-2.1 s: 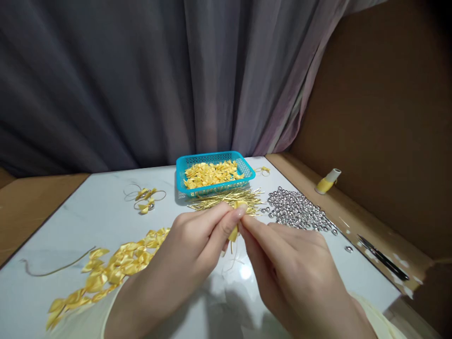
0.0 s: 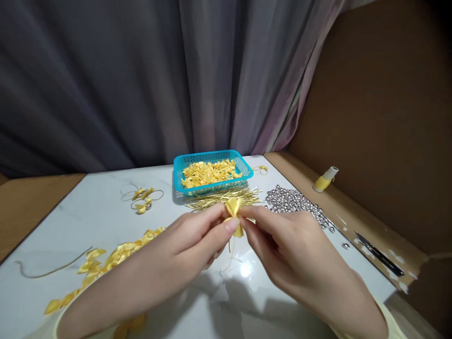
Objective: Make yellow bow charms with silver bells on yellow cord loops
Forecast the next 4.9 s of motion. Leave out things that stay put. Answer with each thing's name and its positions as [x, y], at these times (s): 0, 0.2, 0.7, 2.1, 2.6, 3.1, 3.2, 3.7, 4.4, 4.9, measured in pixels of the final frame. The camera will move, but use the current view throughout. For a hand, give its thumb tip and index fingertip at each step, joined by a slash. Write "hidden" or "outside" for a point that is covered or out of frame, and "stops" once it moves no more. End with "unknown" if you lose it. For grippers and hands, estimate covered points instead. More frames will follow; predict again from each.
yellow satin bow with silver bell: [234, 217] [234, 218] [232, 221] [229, 227] [228, 227] [227, 231] [226, 233] [227, 232] [230, 231] [231, 230]
left hand: [238, 223]/[219, 251] [237, 223]/[215, 252] [238, 223]/[213, 250] [232, 236]/[214, 256] [232, 232]/[215, 252] [225, 241]/[210, 258] [226, 241]/[212, 258] [230, 239]/[223, 258] [240, 236]/[223, 256] [238, 235]/[224, 254]
right hand: [248, 223]/[240, 226] [249, 225]/[239, 228] [250, 229]/[251, 244] [249, 234]/[246, 245] [247, 236]/[238, 242] [242, 239]/[239, 247] [241, 241]/[237, 248] [242, 242]/[236, 248] [245, 239]/[240, 250] [246, 236]/[248, 251]

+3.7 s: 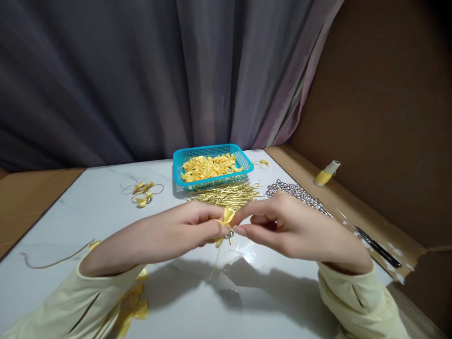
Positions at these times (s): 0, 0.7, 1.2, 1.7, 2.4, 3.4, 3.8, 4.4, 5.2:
yellow satin bow with silver bell: [225, 223] [228, 221] [229, 221] [231, 218] [233, 218] [232, 218] [232, 220] [233, 222] [234, 211]
left hand: [228, 230]/[221, 248] [238, 227]/[221, 246] [237, 226]/[222, 244] [239, 225]/[218, 239] [239, 220]/[221, 239] [237, 220]/[216, 239] [238, 224]/[218, 243] [238, 226]/[214, 245] [232, 218]/[228, 212]
right hand: [240, 232]/[234, 238] [243, 229]/[238, 240] [244, 227]/[246, 241] [249, 226]/[250, 240] [252, 227]/[252, 240] [249, 227]/[244, 237] [247, 227]/[244, 236] [251, 224]/[245, 228] [240, 205]/[252, 220]

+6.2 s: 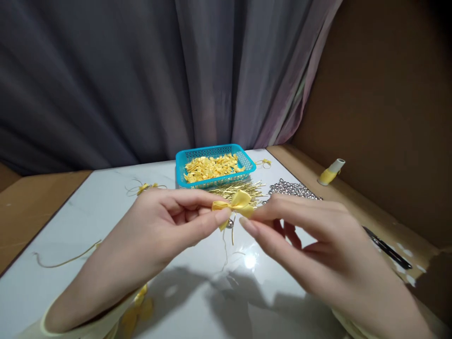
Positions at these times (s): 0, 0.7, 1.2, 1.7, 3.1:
yellow satin bow with silver bell: [232, 207] [232, 198] [229, 200] [229, 198] [218, 192]
left hand: [229, 214]/[227, 217] [221, 207]/[223, 226] [220, 210]/[223, 221] [221, 209]/[226, 224] [214, 200]/[218, 206]
right hand: [252, 222]/[262, 245] [237, 205]/[232, 226] [245, 207]/[236, 217] [237, 206]/[232, 219] [292, 180]/[304, 199]

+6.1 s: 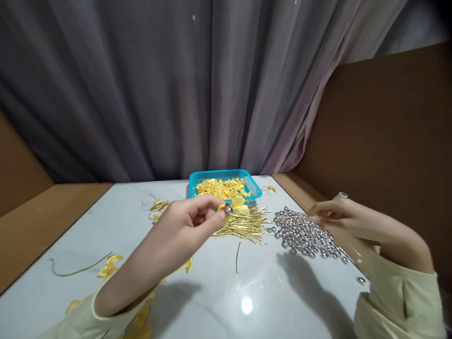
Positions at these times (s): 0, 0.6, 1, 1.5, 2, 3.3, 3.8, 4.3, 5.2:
yellow satin bow with silver bell: [232, 206] [249, 227] [247, 228] [250, 232] [250, 239] [253, 233] [250, 246] [252, 227] [256, 228]
left hand: [229, 211]/[227, 223] [239, 233]/[250, 243] [243, 233]/[248, 245] [250, 238]/[254, 240] [254, 229]/[245, 255] [250, 226]/[250, 244] [257, 229]/[251, 257] [257, 225]/[245, 244] [263, 238]/[261, 248]

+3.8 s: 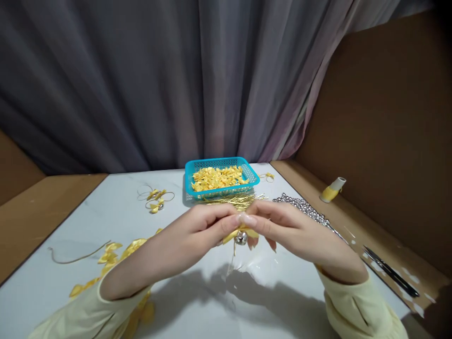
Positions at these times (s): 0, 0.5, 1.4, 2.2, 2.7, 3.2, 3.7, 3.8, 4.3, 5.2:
yellow satin bow with silver bell: [240, 233] [242, 213] [246, 214] [252, 235] [252, 228] [246, 232] [242, 231] [237, 221] [237, 211] [238, 210]
left hand: [247, 215]/[241, 243] [247, 211]/[235, 231] [253, 224]/[251, 234] [256, 243]/[251, 252] [253, 236]/[255, 246] [241, 224]/[249, 239] [231, 219]/[241, 235] [226, 209]/[236, 231] [224, 200]/[227, 234] [231, 212]/[231, 237]
right hand: [241, 221]/[246, 236] [246, 208]/[250, 229] [252, 252]/[245, 212] [249, 228]/[254, 241] [263, 234]/[264, 236] [280, 241]/[267, 262] [258, 235]/[250, 227] [248, 237]/[243, 219] [232, 240]/[243, 266] [245, 221]/[242, 243]

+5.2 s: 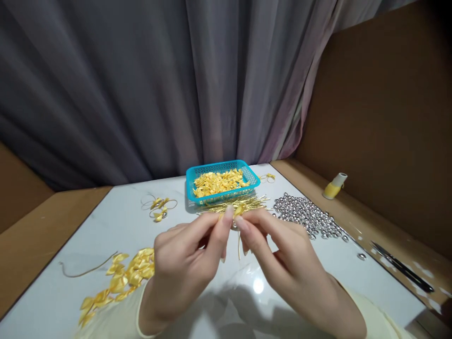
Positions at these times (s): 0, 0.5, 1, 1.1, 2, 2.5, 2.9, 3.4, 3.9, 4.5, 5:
yellow satin bow with silver bell: [235, 216] [237, 215] [237, 214] [238, 213] [240, 229] [240, 228] [241, 230] [245, 230] [247, 227] [247, 242] [247, 234]
left hand: [228, 218]/[229, 243] [230, 214]/[237, 246] [237, 214]/[241, 224] [239, 211]/[241, 222] [250, 216]/[241, 232] [247, 214]/[239, 228] [248, 215]/[238, 230] [251, 213]/[241, 229] [249, 223]/[244, 237] [251, 223]/[239, 255] [249, 227]/[241, 251]
right hand: [241, 227]/[239, 248] [242, 223]/[239, 245] [241, 218]/[243, 214] [241, 217]/[241, 209] [240, 241]/[247, 242] [240, 256]/[257, 248] [245, 250]/[258, 254] [241, 254]/[277, 253] [244, 251]/[273, 253] [249, 275]/[244, 265] [251, 267]/[248, 261]

